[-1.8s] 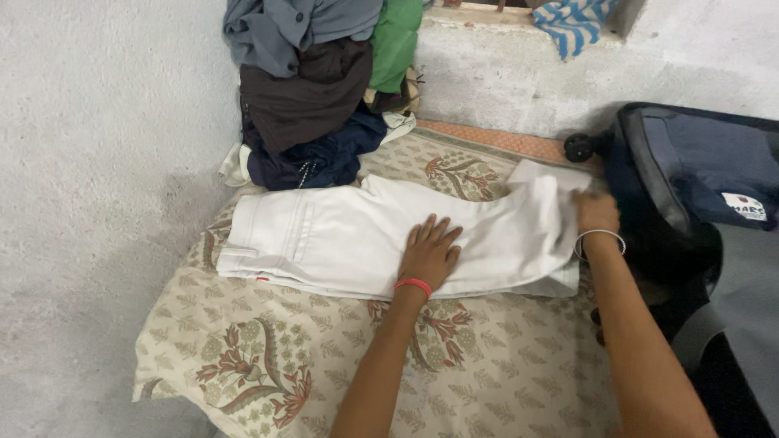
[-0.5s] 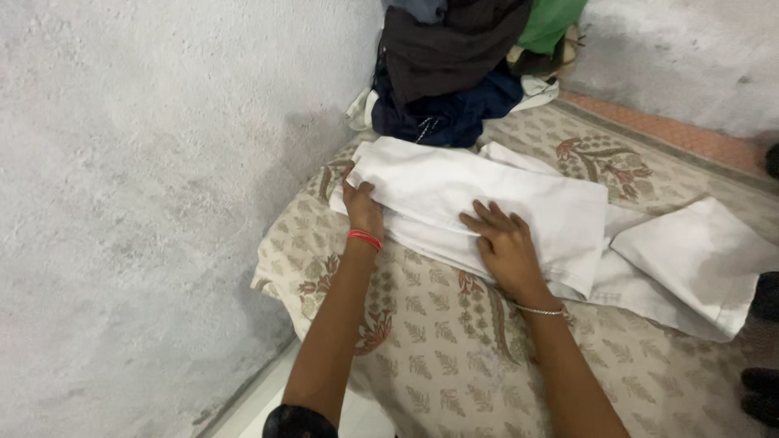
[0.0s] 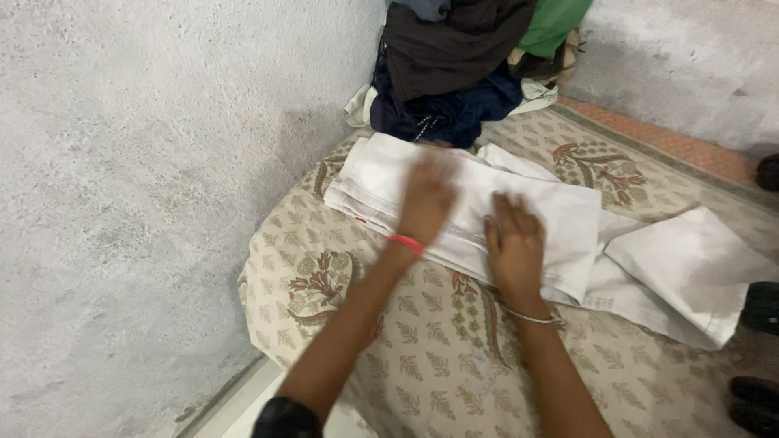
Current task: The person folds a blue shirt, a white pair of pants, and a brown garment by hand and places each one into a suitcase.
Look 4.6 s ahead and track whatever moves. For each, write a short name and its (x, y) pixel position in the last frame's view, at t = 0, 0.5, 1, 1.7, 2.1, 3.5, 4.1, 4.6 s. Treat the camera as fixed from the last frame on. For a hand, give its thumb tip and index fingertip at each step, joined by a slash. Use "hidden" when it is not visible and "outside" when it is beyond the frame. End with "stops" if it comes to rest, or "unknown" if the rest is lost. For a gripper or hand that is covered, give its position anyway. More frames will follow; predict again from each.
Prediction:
white pants: (487, 219) (479, 219) (490, 222) (490, 224) (482, 221) (471, 209) stops
left hand: (452, 191)/(446, 153) (412, 179)/(407, 149) (585, 242)/(591, 210) (596, 250)/(593, 217) (594, 251)/(593, 222) (521, 211)/(534, 193) (484, 211)/(505, 195) (388, 185)/(377, 164)
right hand: (486, 221)/(494, 197) (496, 222)/(502, 202) (604, 242)/(617, 218) (762, 247)/outside (651, 274)/(709, 278) (578, 272)/(570, 262) (564, 258)/(562, 262) (487, 223)/(505, 195)

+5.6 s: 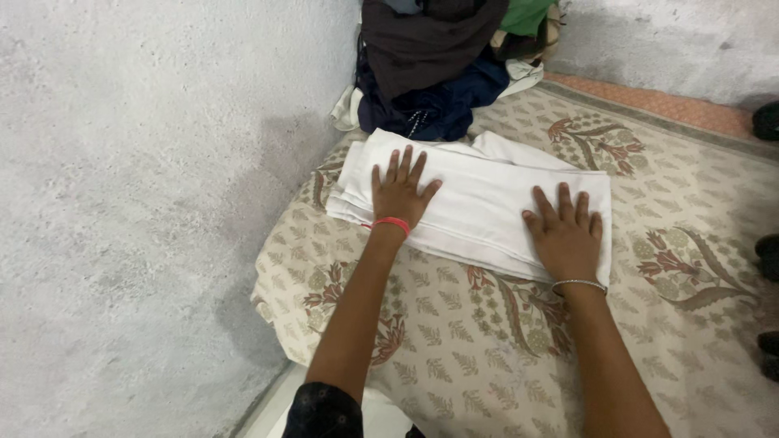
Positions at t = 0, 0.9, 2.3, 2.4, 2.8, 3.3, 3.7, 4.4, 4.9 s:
white pants: (472, 209) (482, 206) (560, 211) (559, 214) (549, 213) (555, 214) (553, 211) (544, 213) (545, 217)
left hand: (442, 182)/(426, 152) (378, 184)/(336, 165) (562, 174)/(549, 131) (558, 202)/(538, 151) (561, 213)/(535, 164) (568, 216)/(537, 164) (563, 216)/(537, 168) (538, 197)/(529, 168) (511, 203)/(484, 183)
right hand: (526, 215)/(538, 188) (447, 193)/(462, 166) (604, 207)/(592, 200) (603, 212)/(592, 206) (590, 158)/(603, 132) (496, 135)/(511, 131) (510, 132)/(519, 137) (558, 190)/(591, 157) (591, 231)/(631, 207)

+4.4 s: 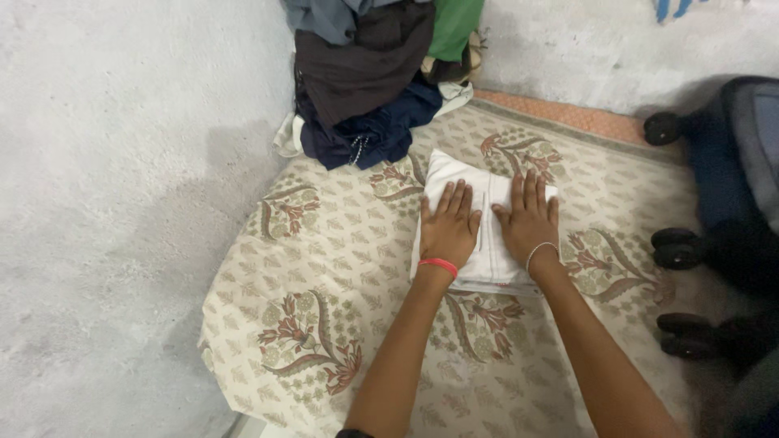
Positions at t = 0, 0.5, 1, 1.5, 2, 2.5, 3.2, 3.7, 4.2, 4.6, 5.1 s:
white pants: (486, 226) (488, 229) (513, 235) (710, 188) outside outside outside outside outside outside outside
left hand: (479, 212)/(468, 186) (457, 220)/(431, 202) (470, 221)/(473, 221) (648, 176)/(640, 172) outside outside outside outside outside outside outside
right hand: (495, 205)/(521, 173) (528, 239)/(559, 214) (567, 240)/(555, 233) outside outside outside outside outside outside outside outside

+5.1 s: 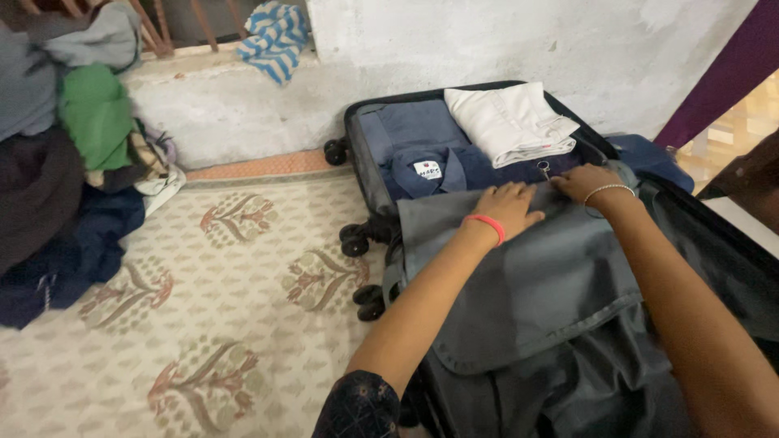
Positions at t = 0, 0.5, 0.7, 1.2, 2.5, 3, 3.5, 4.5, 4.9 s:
brown garment: (37, 201) (37, 201) (37, 201) (37, 201) (49, 191) (120, 208) (237, 267) (247, 255) (251, 265)
left hand: (542, 214)/(533, 184) (398, 197)/(392, 155) (326, 213)/(316, 172) (207, 261)/(189, 221) (29, 262)/(29, 260) (87, 283)/(78, 267) (167, 258)/(146, 253) (193, 299)/(184, 304) (139, 302)/(123, 289)
right hand: (555, 180)/(565, 184) (402, 179)/(401, 150) (328, 192)/(331, 154) (224, 249)/(212, 215) (80, 263)/(83, 238) (156, 235)/(145, 215) (279, 266)/(274, 249) (204, 331)/(189, 289) (244, 274)/(261, 253)

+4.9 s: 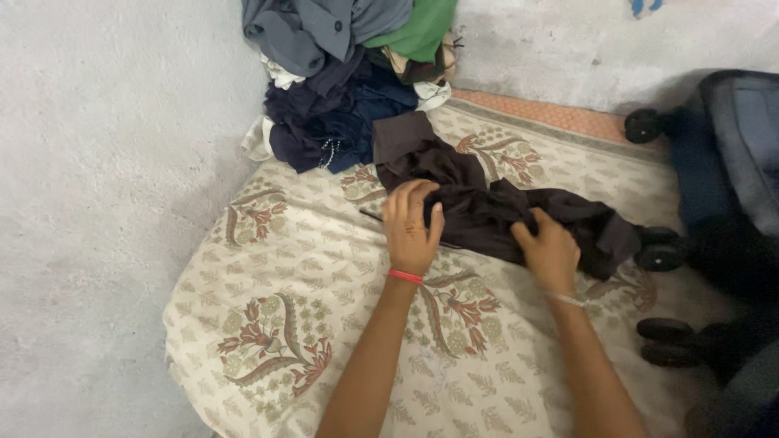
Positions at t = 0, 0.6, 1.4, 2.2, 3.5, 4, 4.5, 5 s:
brown garment: (493, 213) (485, 217) (518, 229) (474, 218) (511, 222) (490, 204) (483, 202) (482, 204)
left hand: (442, 204)/(434, 185) (456, 254)/(452, 201) (505, 235)/(530, 206) (397, 151)/(392, 157) (462, 164)/(447, 160) (515, 210)/(501, 197) (514, 214)/(506, 202) (514, 214)/(511, 200)
right hand: (515, 222)/(534, 208) (509, 213)/(524, 213) (532, 235)/(540, 212) (528, 270)/(543, 214) (599, 199)/(598, 220) (529, 212)/(548, 192) (526, 212)/(542, 199) (538, 216)/(539, 209)

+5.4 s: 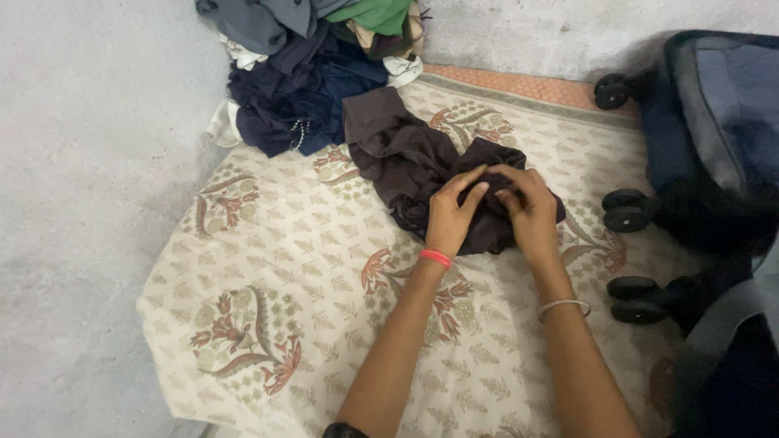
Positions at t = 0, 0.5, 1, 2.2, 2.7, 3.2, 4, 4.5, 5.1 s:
brown garment: (444, 176) (512, 163) (499, 141) (481, 140) (463, 161) (469, 166) (461, 176) (460, 171) (473, 178)
left hand: (487, 183)/(485, 164) (430, 196)/(407, 179) (472, 122)/(470, 132) (467, 153)/(477, 117) (388, 128)/(392, 123) (482, 173)/(482, 151) (466, 235)/(480, 218) (449, 202)/(457, 170) (445, 178)/(441, 164)
right hand: (501, 196)/(498, 169) (597, 170)/(626, 158) (586, 177)/(604, 164) (578, 185)/(588, 189) (561, 182)/(582, 178) (568, 184)/(589, 178) (570, 184)/(592, 175) (573, 182)/(596, 171) (592, 188)/(613, 182)

